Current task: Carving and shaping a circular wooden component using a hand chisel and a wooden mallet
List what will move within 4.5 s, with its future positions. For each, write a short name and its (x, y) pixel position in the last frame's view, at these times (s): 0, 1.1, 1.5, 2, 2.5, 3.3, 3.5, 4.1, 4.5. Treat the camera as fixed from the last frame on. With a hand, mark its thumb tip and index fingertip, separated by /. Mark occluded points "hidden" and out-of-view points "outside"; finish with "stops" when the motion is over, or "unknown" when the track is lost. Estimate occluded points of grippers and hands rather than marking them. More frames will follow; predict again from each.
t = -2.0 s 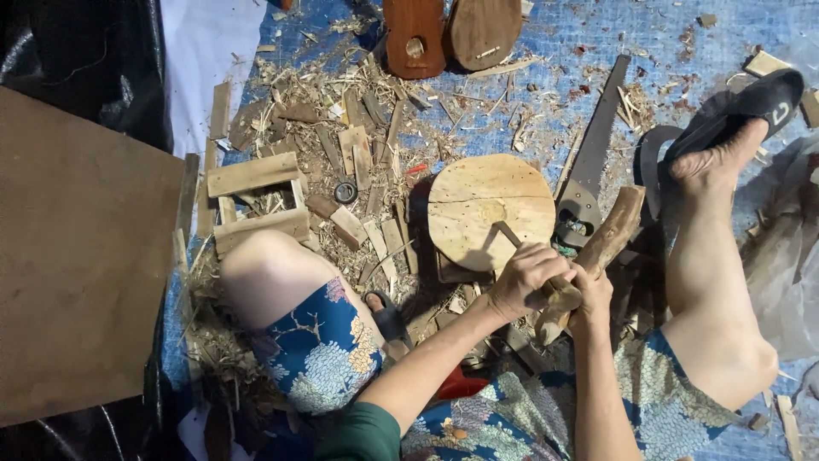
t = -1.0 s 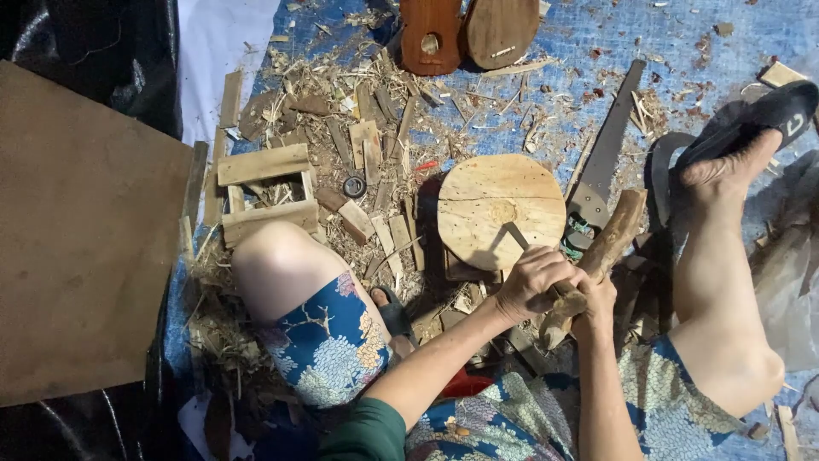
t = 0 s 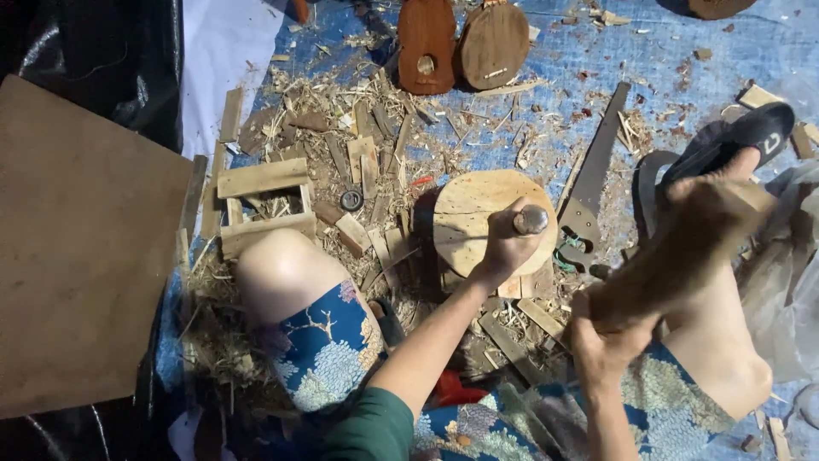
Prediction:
wooden-handled chisel: (521, 224) (519, 218) (522, 211) (517, 210) (537, 252) (521, 260) (473, 196) (466, 176) (463, 170)
wooden club mallet: (672, 262) (631, 213) (668, 203) (697, 203) (585, 236) (565, 247) (563, 252) (557, 254) (557, 256)
left hand: (544, 225)/(543, 226) (538, 224)/(538, 207) (543, 219)/(544, 203) (542, 210)/(538, 201) (558, 249)/(548, 243) (548, 263)/(541, 270) (500, 181)/(483, 189) (482, 158)/(484, 162) (472, 150)/(461, 141)
right hand: (578, 296)/(614, 281) (611, 306)/(638, 280) (629, 294)/(670, 265) (610, 284)/(649, 238) (551, 255)/(564, 255) (549, 269)/(547, 271) (531, 268)/(545, 269) (537, 270)/(545, 270) (537, 274)/(546, 274)

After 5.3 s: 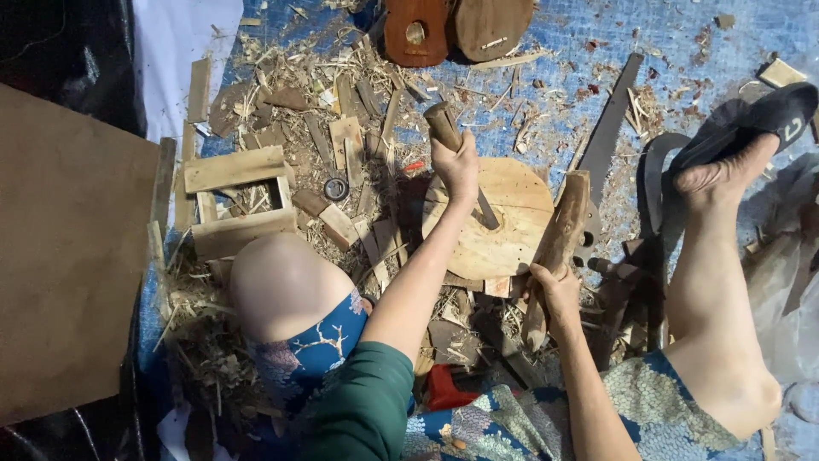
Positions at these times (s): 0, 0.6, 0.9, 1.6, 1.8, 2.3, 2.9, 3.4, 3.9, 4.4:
wooden-handled chisel: (458, 158) (483, 161) (493, 163) (493, 169) (488, 163) (481, 198) (495, 177) (494, 192) (491, 200) (497, 205)
wooden club mallet: (558, 250) (569, 227) (553, 130) (535, 157) (590, 105) (510, 179) (583, 264) stops
left hand: (470, 133)/(453, 128) (505, 143)/(491, 138) (509, 158)/(497, 132) (508, 167)/(497, 146) (504, 172)/(494, 151) (509, 164)/(487, 146) (521, 168)/(505, 158) (530, 179)/(515, 178) (528, 183)/(513, 199) (533, 187)/(520, 202)
right hand: (537, 267)/(546, 267) (540, 258)/(552, 253) (579, 206)/(589, 162) (583, 202)/(591, 177) (584, 182)/(592, 153) (533, 240)/(548, 212) (550, 279)/(558, 282) (550, 263)/(558, 264) stops

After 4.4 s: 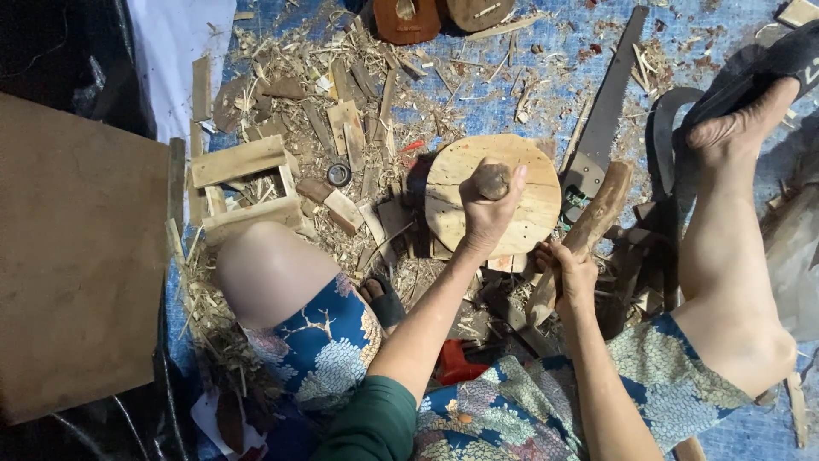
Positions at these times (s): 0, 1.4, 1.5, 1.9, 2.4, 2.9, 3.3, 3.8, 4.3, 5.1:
wooden-handled chisel: (491, 187) (529, 202) (527, 213) (531, 207) (540, 251) (547, 254) (541, 233) (460, 182) (458, 187) (464, 188)
wooden club mallet: (586, 236) (574, 217) (585, 220) (606, 217) (630, 253) (631, 265) (628, 267) (623, 266) stops
left hand: (527, 166)/(515, 182) (553, 204)/(548, 199) (555, 206)/(542, 206) (552, 206)/(540, 206) (580, 256)/(570, 259) (582, 248)/(567, 254) (575, 230)/(568, 222) (502, 177)/(487, 163) (495, 170)/(481, 180) (502, 174)/(489, 183)
right hand: (555, 244)/(565, 242) (607, 288)/(596, 262) (589, 286)/(633, 219) (581, 281)/(614, 248) (583, 276)/(605, 270) (586, 285)/(601, 282) (578, 285)/(596, 284) stops

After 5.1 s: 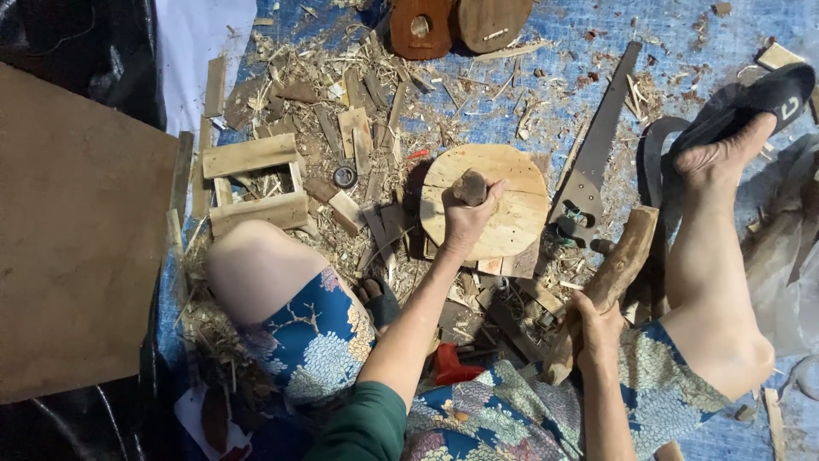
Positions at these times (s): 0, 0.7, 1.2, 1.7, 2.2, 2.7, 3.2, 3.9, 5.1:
wooden-handled chisel: (472, 193) (495, 188) (500, 193) (503, 190) (497, 185) (499, 198) (512, 276) (471, 215) (470, 189)
wooden club mallet: (610, 282) (587, 228) (543, 199) (582, 123) (674, 87) (602, 185) (605, 247) (608, 252) (600, 256)
left hand: (509, 182)/(496, 190) (526, 182)/(515, 190) (513, 195)/(513, 193) (522, 197)/(519, 186) (513, 190)/(515, 183) (521, 193)/(508, 201) (542, 280)/(529, 284) (508, 204)/(498, 209) (505, 174)/(489, 193)
right hand: (574, 296)/(588, 299) (543, 276)/(575, 254) (565, 250)/(581, 218) (594, 199)/(622, 163) (594, 182)/(639, 166) (558, 222)/(577, 223) (568, 263)/(582, 267) (575, 263)/(588, 271) (569, 269)/(582, 273)

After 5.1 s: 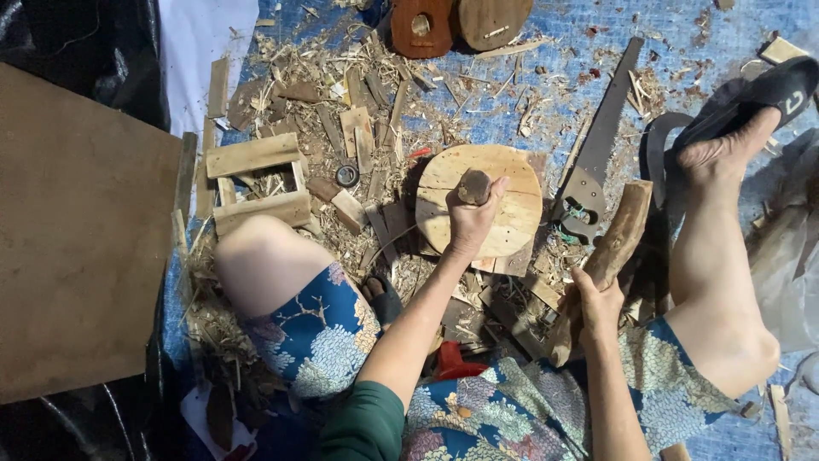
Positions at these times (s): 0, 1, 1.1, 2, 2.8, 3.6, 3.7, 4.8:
wooden-handled chisel: (475, 193) (492, 191) (495, 190) (506, 190) (506, 195) (496, 184) (488, 177) (555, 259)
wooden club mallet: (608, 259) (588, 224) (572, 180) (575, 117) (546, 182) (541, 182) (550, 172) (634, 243)
left hand: (510, 178)/(494, 197) (523, 181)/(511, 191) (518, 185)/(512, 188) (526, 192)/(523, 181) (527, 189)/(520, 180) (508, 188)/(509, 178) (495, 176)/(496, 170) (592, 264)/(585, 261)
right hand: (576, 271)/(589, 275) (564, 270)/(588, 256) (561, 242)/(589, 205) (591, 196)/(626, 161) (598, 218)/(609, 194) (564, 240)/(582, 211) (571, 237)/(599, 206) (591, 262)/(614, 261)

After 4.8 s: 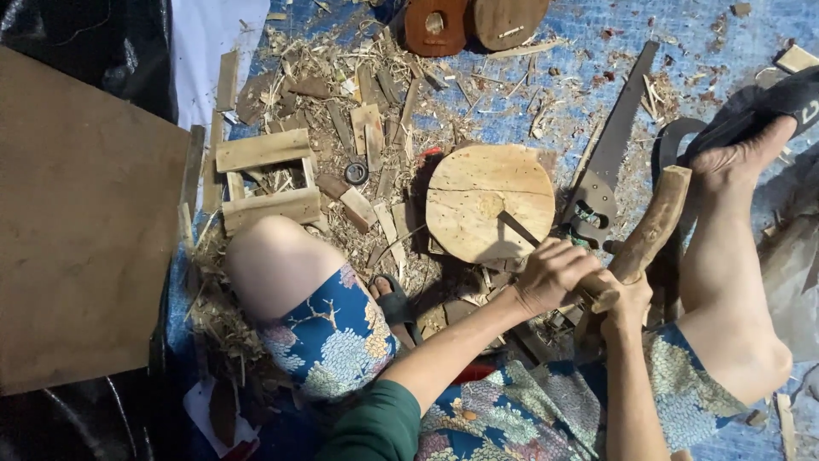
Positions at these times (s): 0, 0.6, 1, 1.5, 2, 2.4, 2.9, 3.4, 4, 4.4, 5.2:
wooden-handled chisel: (561, 264) (555, 253) (549, 221) (525, 189) (522, 175) (512, 180) (556, 244) (536, 281) (423, 189) (430, 228) (421, 205)
wooden club mallet: (640, 250) (637, 245) (725, 273) (734, 194) (585, 195) (575, 194) (634, 240) (635, 252) (626, 253) (609, 248) (618, 247)
left hand: (599, 270)/(592, 266) (588, 257)/(581, 252) (576, 210)/(559, 214) (544, 191)/(548, 170) (541, 185)/(538, 174) (537, 179)/(533, 163) (587, 249)/(576, 241) (573, 289)/(561, 291) (436, 160)/(429, 168) (430, 195)/(423, 200) (437, 193)/(428, 194)
right hand: (596, 267)/(619, 267) (588, 270)/(609, 268) (649, 281)/(689, 263) (623, 264)/(646, 240) (593, 265)/(619, 236) (593, 259)/(607, 229) (588, 264)/(606, 259) (582, 268)/(604, 270) (581, 268)/(598, 264) (572, 260)/(586, 250) (582, 254)/(595, 247)

